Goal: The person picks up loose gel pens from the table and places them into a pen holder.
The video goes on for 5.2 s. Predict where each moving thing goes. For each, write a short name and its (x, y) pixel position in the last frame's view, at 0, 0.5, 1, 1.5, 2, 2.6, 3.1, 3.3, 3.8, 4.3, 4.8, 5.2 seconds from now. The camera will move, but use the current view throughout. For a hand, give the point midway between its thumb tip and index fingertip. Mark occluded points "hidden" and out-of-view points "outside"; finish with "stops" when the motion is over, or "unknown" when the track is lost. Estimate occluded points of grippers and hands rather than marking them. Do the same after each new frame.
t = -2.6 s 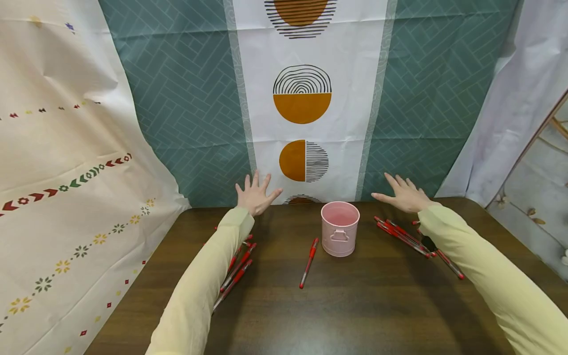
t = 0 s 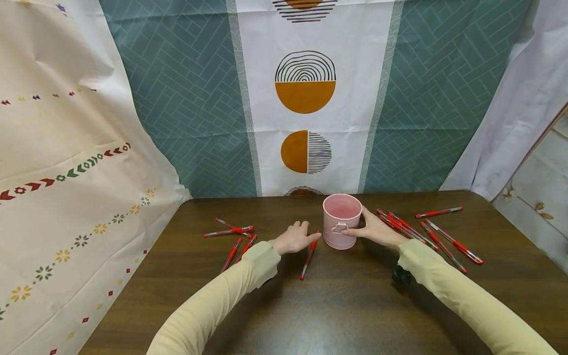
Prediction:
red gel pen: (309, 256) (309, 256) (309, 257) (307, 256) (314, 239) (304, 218) (295, 209) (295, 206) (290, 200) (285, 187) (295, 179) (303, 175)
left hand: (312, 231) (314, 234) (314, 241) (310, 246) (304, 241) (297, 228) (288, 220) (287, 218) (289, 203) (289, 185) (298, 172) (307, 166)

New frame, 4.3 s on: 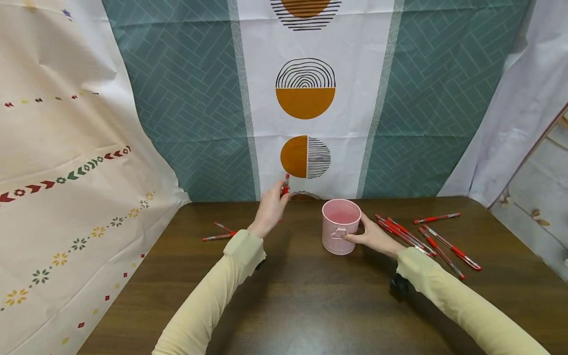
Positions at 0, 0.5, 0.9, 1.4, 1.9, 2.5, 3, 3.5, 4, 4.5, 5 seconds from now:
red gel pen: (285, 191) (294, 183) (303, 179) (317, 182) (325, 189) (327, 198) (332, 205) (330, 209) (330, 209) (348, 220) (348, 220)
left hand: (288, 190) (298, 176) (307, 171) (315, 166) (324, 171) (330, 178) (334, 187) (332, 194) (332, 193) (331, 191) (326, 188)

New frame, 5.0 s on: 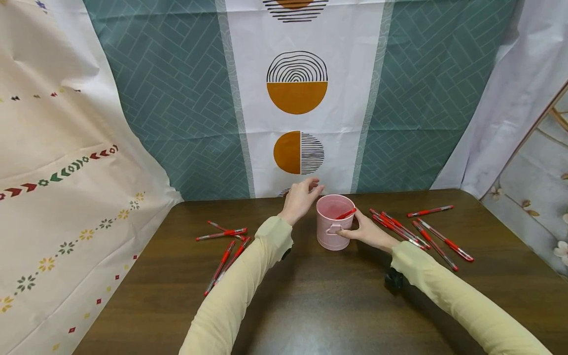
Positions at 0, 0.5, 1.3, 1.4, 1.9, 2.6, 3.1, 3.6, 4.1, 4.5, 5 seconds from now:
red gel pen: (222, 234) (222, 234) (222, 234) (222, 234) (222, 234) (222, 234) (232, 230) (240, 226) (240, 219) (234, 215) (233, 204)
left hand: (320, 184) (314, 181) (281, 181) (276, 183) (261, 201) (244, 221) (246, 230) (244, 233) (241, 227) (239, 222) (239, 210)

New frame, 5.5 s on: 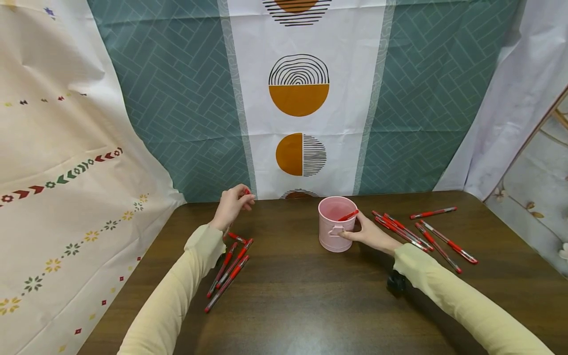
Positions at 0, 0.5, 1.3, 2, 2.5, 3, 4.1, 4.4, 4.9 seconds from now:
red gel pen: (241, 199) (247, 209) (276, 194) (298, 191) (311, 187) (318, 186) (328, 198) (327, 201) (329, 203)
left hand: (251, 197) (260, 189) (281, 170) (300, 165) (311, 160) (320, 157) (332, 175) (330, 179) (332, 184)

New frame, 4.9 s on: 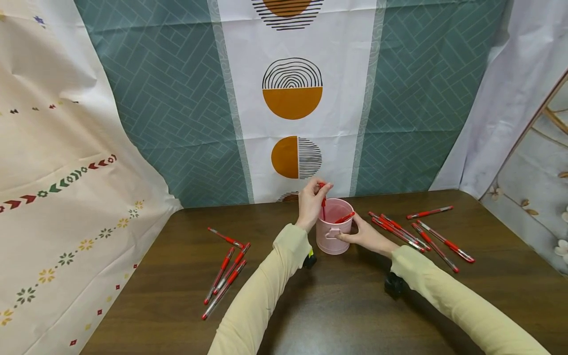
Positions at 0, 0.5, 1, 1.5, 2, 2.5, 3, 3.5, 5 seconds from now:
red gel pen: (323, 206) (326, 207) (324, 209) (342, 217) stops
left hand: (327, 186) (329, 192) (328, 189) (327, 188) (324, 189) (313, 185) (298, 182) (286, 182) (252, 220)

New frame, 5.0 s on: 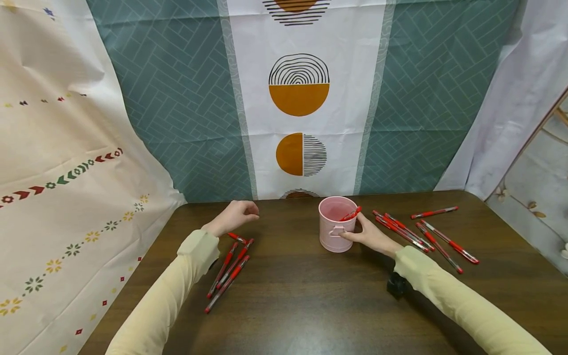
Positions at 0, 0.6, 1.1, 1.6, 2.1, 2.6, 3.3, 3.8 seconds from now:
red gel pen: (223, 269) (223, 269) (223, 269) (222, 270) (233, 246) (229, 234) (231, 218) (227, 220)
left hand: (256, 216) (238, 232) (229, 246) (228, 251) (226, 251) (222, 243) (223, 226) (238, 218)

